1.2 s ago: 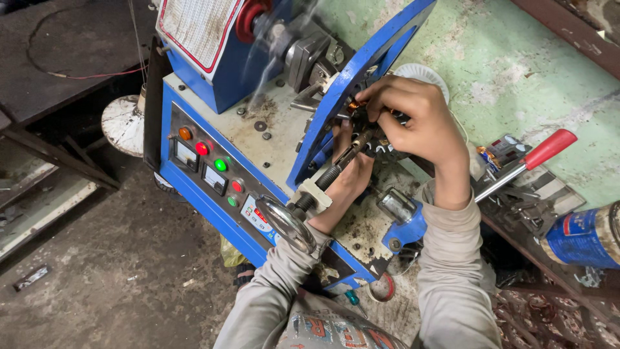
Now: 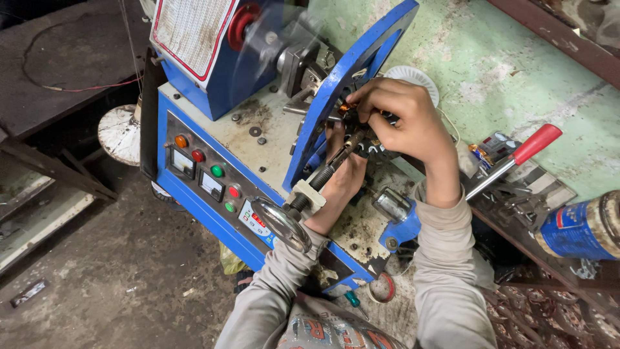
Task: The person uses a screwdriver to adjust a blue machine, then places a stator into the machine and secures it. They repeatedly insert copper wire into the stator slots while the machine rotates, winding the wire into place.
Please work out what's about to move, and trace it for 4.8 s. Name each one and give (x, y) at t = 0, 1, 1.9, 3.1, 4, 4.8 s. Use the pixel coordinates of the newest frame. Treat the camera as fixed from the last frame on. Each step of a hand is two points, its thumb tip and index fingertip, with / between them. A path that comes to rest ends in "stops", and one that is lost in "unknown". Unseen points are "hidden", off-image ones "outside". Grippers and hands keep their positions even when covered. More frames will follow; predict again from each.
red-handled metal lever: (513, 163) (513, 163) (513, 163) (532, 181) (497, 292) (528, 221)
black stator with copper windings: (374, 124) (375, 123) (383, 119) (379, 118) (389, 126) (383, 121)
left hand: (339, 123)/(345, 110) (340, 123)/(346, 107) (340, 245)/(345, 229) (392, 159)/(345, 119) (411, 168)/(363, 114) (399, 164)/(363, 115)
right hand: (374, 113)/(368, 117) (374, 114)/(368, 116) (383, 111)/(377, 114) (583, 133)/(561, 159) (555, 291)/(523, 286) (599, 173)/(568, 204)

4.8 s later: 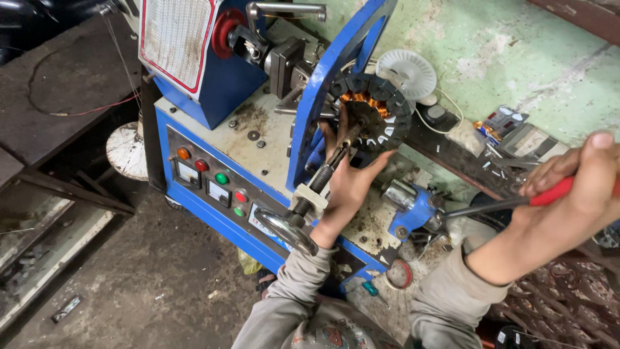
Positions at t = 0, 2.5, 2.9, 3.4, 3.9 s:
red-handled metal lever: (528, 201) (523, 147) stops
black stator with copper windings: (369, 112) (379, 126) (367, 131) (371, 132) (376, 132)
left hand: (392, 154)/(347, 108) (249, 215)/(243, 214) (341, 254)/(340, 242) (332, 132)/(346, 116) (334, 128)/(353, 121)
right hand: (597, 142)/(569, 179) (403, 103)/(389, 100) (372, 102)/(357, 106) (371, 110)/(365, 113) (370, 106)/(369, 111)

